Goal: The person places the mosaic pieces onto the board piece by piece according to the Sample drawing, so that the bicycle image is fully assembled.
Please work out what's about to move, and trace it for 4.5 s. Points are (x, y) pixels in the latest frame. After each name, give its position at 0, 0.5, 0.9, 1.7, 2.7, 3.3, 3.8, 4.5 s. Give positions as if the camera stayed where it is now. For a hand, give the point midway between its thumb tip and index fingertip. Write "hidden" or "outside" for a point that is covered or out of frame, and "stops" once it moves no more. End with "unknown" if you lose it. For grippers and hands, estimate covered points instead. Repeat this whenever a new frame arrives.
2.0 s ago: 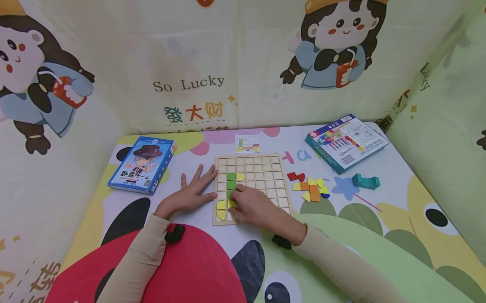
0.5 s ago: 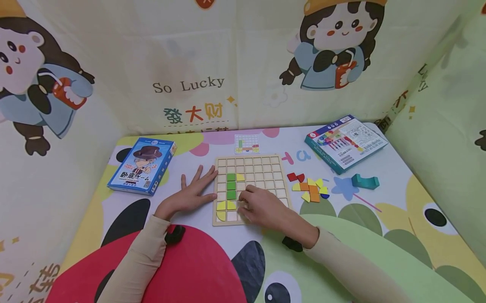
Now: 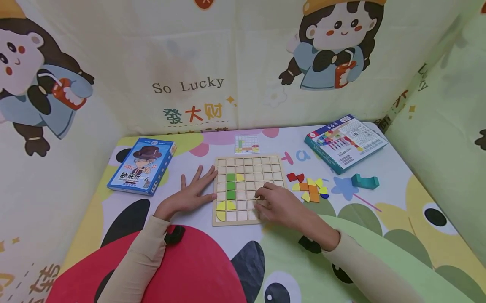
right hand: (254, 206) (271, 204) (288, 198) (303, 199) (303, 204) (301, 210) stops

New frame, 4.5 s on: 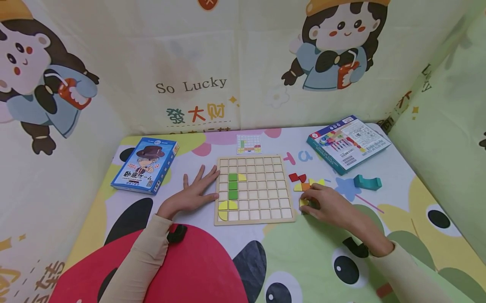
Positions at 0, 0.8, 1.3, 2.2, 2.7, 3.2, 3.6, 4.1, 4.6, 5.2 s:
yellow quarter-circle tile: (303, 203) (270, 206) (250, 210) (233, 214) stops
right hand: (301, 209) (269, 212) (247, 217) (229, 220) (229, 221) (229, 221) (229, 220) (243, 213) (267, 202) (285, 197)

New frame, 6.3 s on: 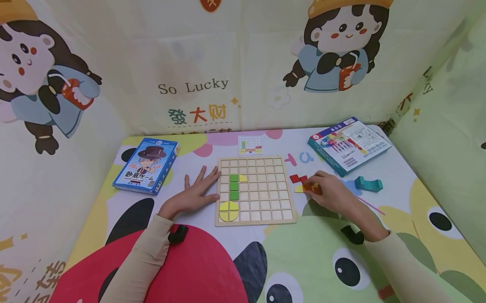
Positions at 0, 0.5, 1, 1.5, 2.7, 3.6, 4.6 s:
orange square tile: (308, 188) (306, 188) (305, 192) (305, 195) (304, 196) (278, 197) (262, 201)
right hand: (306, 192) (305, 191) (304, 197) (306, 200) (304, 200) (277, 202) (259, 206)

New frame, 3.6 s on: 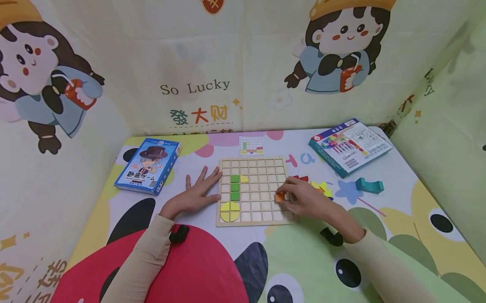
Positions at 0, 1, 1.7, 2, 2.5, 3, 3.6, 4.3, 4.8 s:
orange square tile: (279, 198) (263, 202) (250, 204) (247, 205) stops
right hand: (278, 203) (260, 206) (249, 209) (244, 210) (243, 210) (243, 211) (258, 208) (297, 205) (314, 204)

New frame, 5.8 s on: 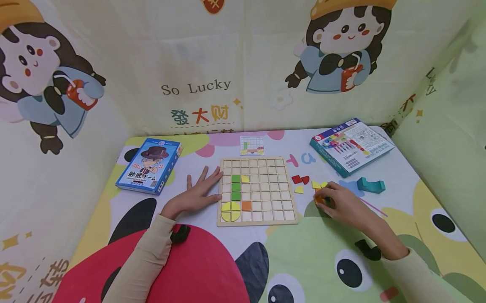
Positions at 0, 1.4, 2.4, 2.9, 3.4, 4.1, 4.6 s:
orange square tile: (320, 201) (318, 203) (306, 203) (292, 202) (282, 203) (268, 203) (259, 205)
right hand: (318, 204) (320, 209) (308, 208) (295, 208) (284, 208) (270, 209) (261, 210)

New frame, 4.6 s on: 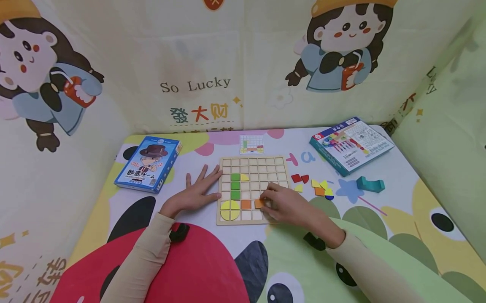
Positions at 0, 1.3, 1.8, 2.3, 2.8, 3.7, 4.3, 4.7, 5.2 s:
right hand: (261, 209) (257, 209) (261, 209) (281, 205) (311, 199) (322, 197) (321, 200) stops

